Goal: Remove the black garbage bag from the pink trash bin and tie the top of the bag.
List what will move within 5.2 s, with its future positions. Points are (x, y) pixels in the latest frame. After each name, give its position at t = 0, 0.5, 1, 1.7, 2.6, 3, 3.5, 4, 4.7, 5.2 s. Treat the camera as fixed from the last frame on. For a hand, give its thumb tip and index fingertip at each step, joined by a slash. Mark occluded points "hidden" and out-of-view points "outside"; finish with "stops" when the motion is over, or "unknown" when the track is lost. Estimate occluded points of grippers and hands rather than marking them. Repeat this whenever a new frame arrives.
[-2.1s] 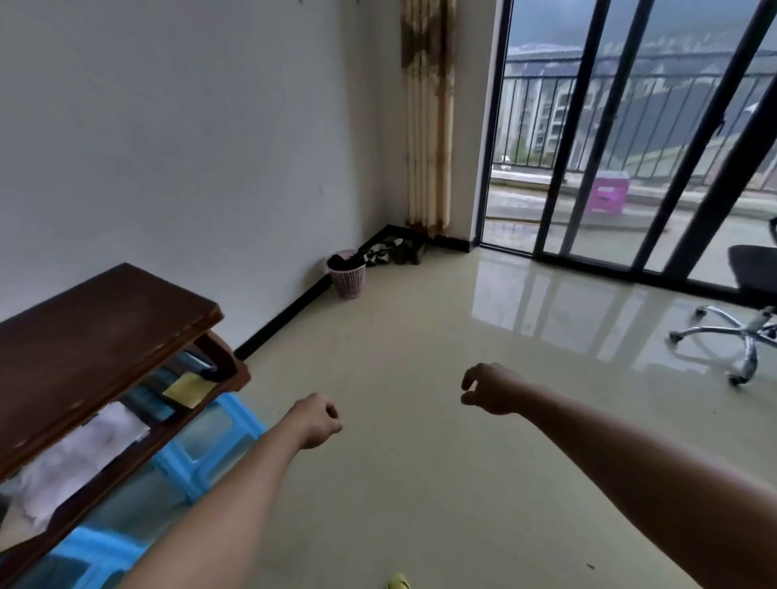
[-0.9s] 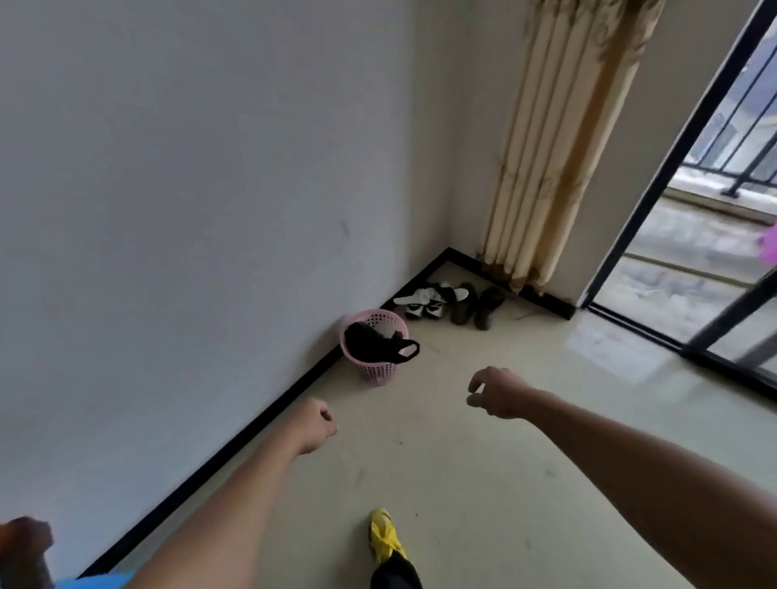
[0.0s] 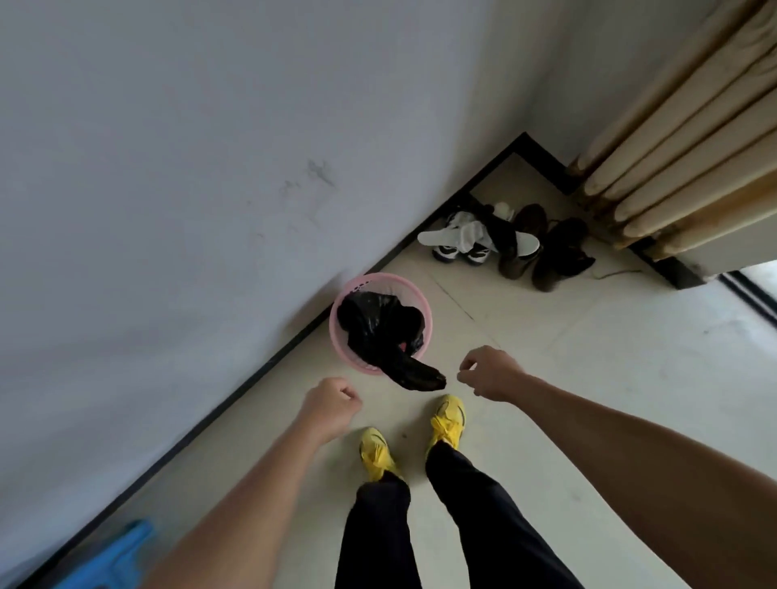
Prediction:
black plastic garbage bag: (381, 330) (380, 326) (378, 331) (381, 326) (375, 328) (365, 405) (430, 533) (461, 482) (460, 469) (463, 487)
left hand: (358, 400)/(361, 404) (370, 343)/(367, 352) (369, 361)/(366, 360) (322, 317)/(322, 313) (310, 329)/(311, 317) (294, 410)/(303, 404) (373, 482)/(379, 483) (386, 454)/(388, 429) (452, 434)/(454, 433) (466, 463)/(464, 451)
right hand: (460, 377)/(462, 379) (430, 329)/(436, 343) (438, 338)/(428, 341) (432, 320)/(439, 315) (420, 317)/(424, 328) (441, 414)/(438, 422) (514, 519)/(506, 521) (557, 527)/(561, 511) (469, 488)/(511, 454) (489, 486)/(494, 480)

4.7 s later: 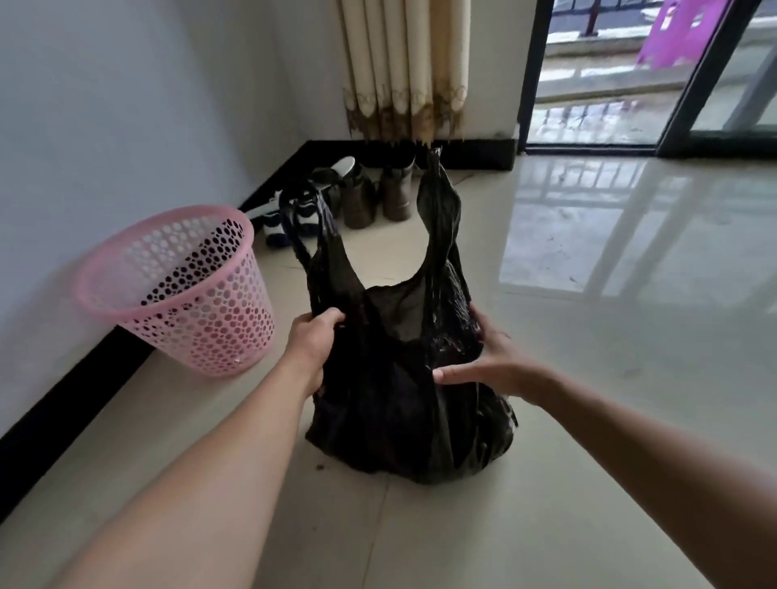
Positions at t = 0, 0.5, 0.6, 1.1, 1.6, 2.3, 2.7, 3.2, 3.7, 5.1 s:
black plastic garbage bag: (407, 383) (428, 399) (438, 404) (435, 409) (468, 425) (471, 430) (468, 423) (464, 422) (460, 420) (454, 399)
left hand: (346, 315)/(354, 321) (374, 298)/(377, 317) (387, 328)/(383, 329) (380, 321)/(382, 342) (412, 323)/(416, 323) (440, 369)/(443, 368) (418, 358)/(427, 356) (445, 361)/(443, 354) (448, 336)/(451, 356) (379, 286)/(379, 286)
right hand: (432, 380)/(464, 302) (466, 358)/(468, 345) (461, 365)/(463, 343) (446, 326)/(446, 335) (476, 342)/(476, 354) (478, 303)/(468, 313) (432, 362)/(441, 359) (474, 325)/(472, 317) (471, 306)/(473, 300) (489, 271)/(456, 291)

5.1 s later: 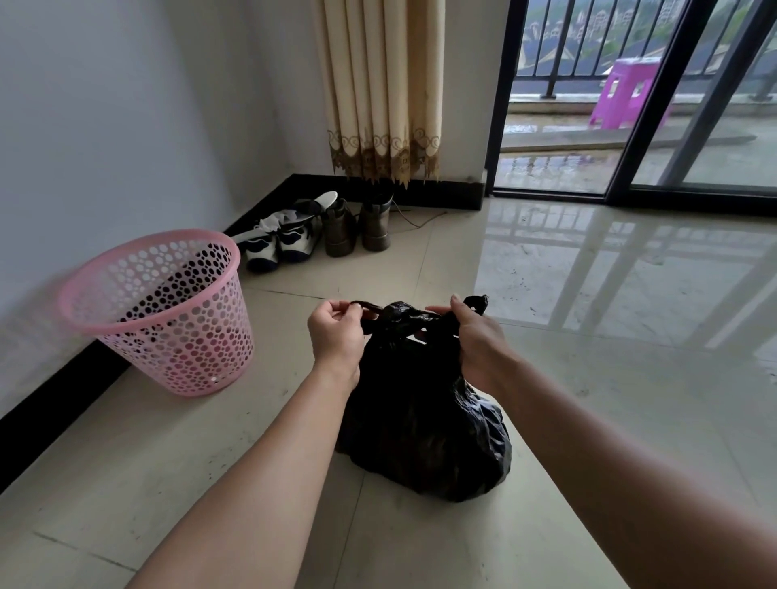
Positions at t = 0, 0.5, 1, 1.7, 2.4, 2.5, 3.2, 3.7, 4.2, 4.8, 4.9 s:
black plastic garbage bag: (419, 410) (396, 357) (425, 414) (419, 500) (420, 479) (417, 468) (444, 475) (428, 483) (398, 456) (377, 450) (382, 447)
left hand: (355, 308)/(355, 308) (291, 305)/(283, 297) (298, 331)/(289, 327) (356, 411)/(333, 433) (356, 410)/(363, 397) (360, 412)/(368, 399) (386, 311)/(390, 304) (360, 354)/(354, 358) (402, 397)/(405, 371) (382, 390)/(389, 382) (393, 387)/(398, 381)
right hand: (450, 297)/(422, 314) (553, 278)/(539, 290) (563, 294)/(543, 304) (448, 402)/(484, 430) (427, 362)/(428, 365) (422, 342)/(415, 350) (399, 388)/(409, 386) (397, 368)/(420, 392) (421, 342)/(414, 360) (420, 374)/(420, 367) (432, 358)/(435, 357)

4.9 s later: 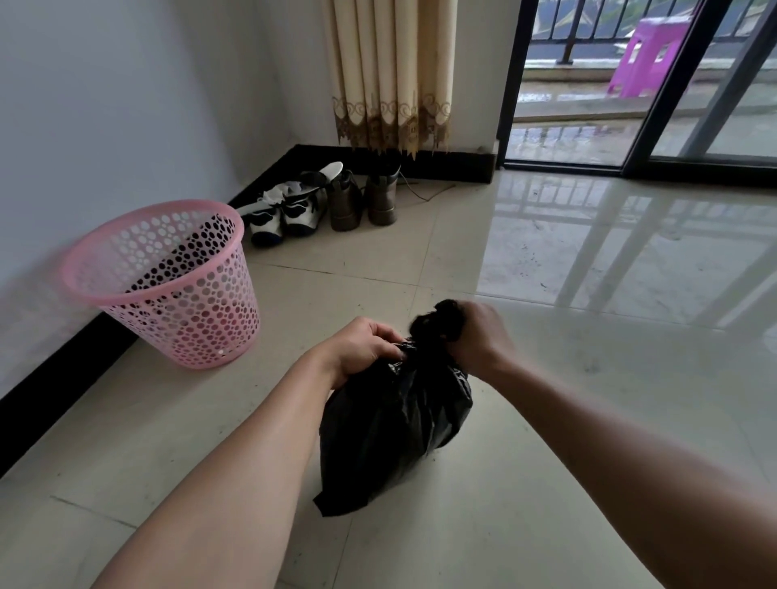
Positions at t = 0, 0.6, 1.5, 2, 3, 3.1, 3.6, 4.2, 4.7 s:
black plastic garbage bag: (391, 419) (400, 443) (422, 481) (420, 468) (410, 464) (412, 464) (438, 467) (417, 437) (400, 400)
left hand: (402, 360)/(408, 354) (388, 364)/(391, 370) (470, 401)/(458, 396) (456, 376)/(464, 360) (411, 368)/(417, 366) (426, 366)/(426, 365) (441, 378)/(425, 385) (388, 357)/(373, 368) (327, 447)/(323, 455)
right hand: (442, 332)/(445, 331) (452, 313)/(453, 327) (473, 314)/(465, 335) (489, 317)/(480, 335) (474, 316)/(464, 333) (486, 313)/(474, 330) (493, 311)/(477, 328) (492, 324)/(487, 338) (463, 378)/(471, 383)

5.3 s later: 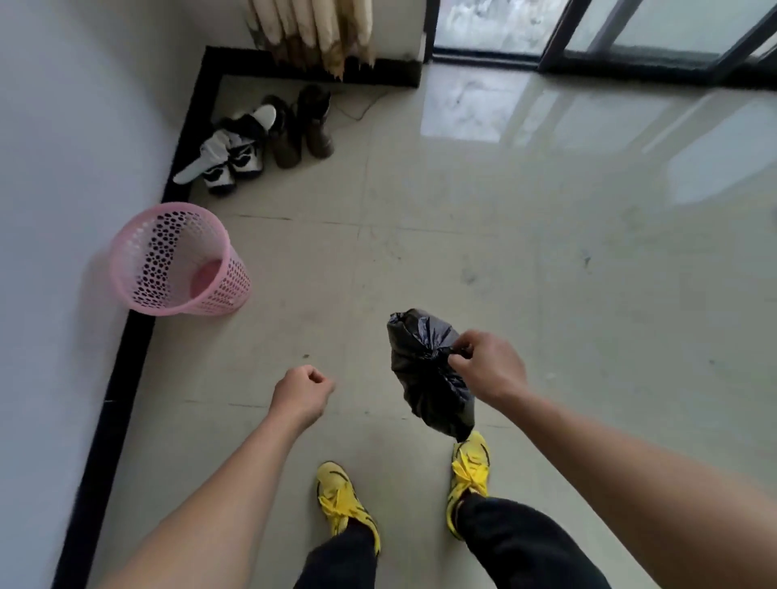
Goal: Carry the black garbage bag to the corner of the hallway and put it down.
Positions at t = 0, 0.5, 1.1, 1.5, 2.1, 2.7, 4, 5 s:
black plastic garbage bag: (430, 370) outside hidden hidden hidden hidden hidden hidden
left hand: (329, 384)/(326, 391) (727, 529)/(710, 534) unknown
right hand: (453, 354)/(451, 346) outside unknown

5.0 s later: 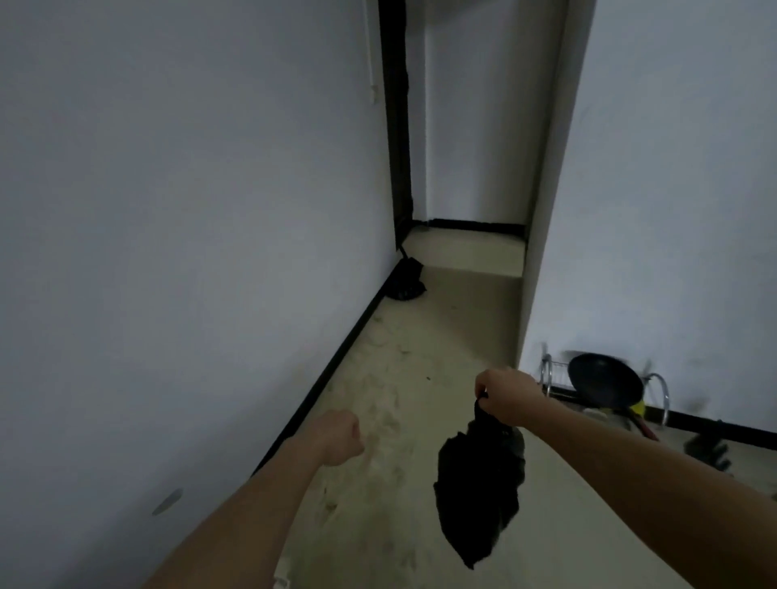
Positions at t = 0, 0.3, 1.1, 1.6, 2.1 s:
black plastic garbage bag: (478, 488) (431, 357) (415, 252) (401, 230) (390, 236)
left hand: (362, 442)/(352, 439) (348, 337)/(341, 343) (369, 230)/(366, 233) stops
right hand: (482, 397)/(478, 397) (436, 311)/(435, 313) (411, 232)/(412, 234) (401, 222)/(402, 224) (394, 233)/(393, 234)

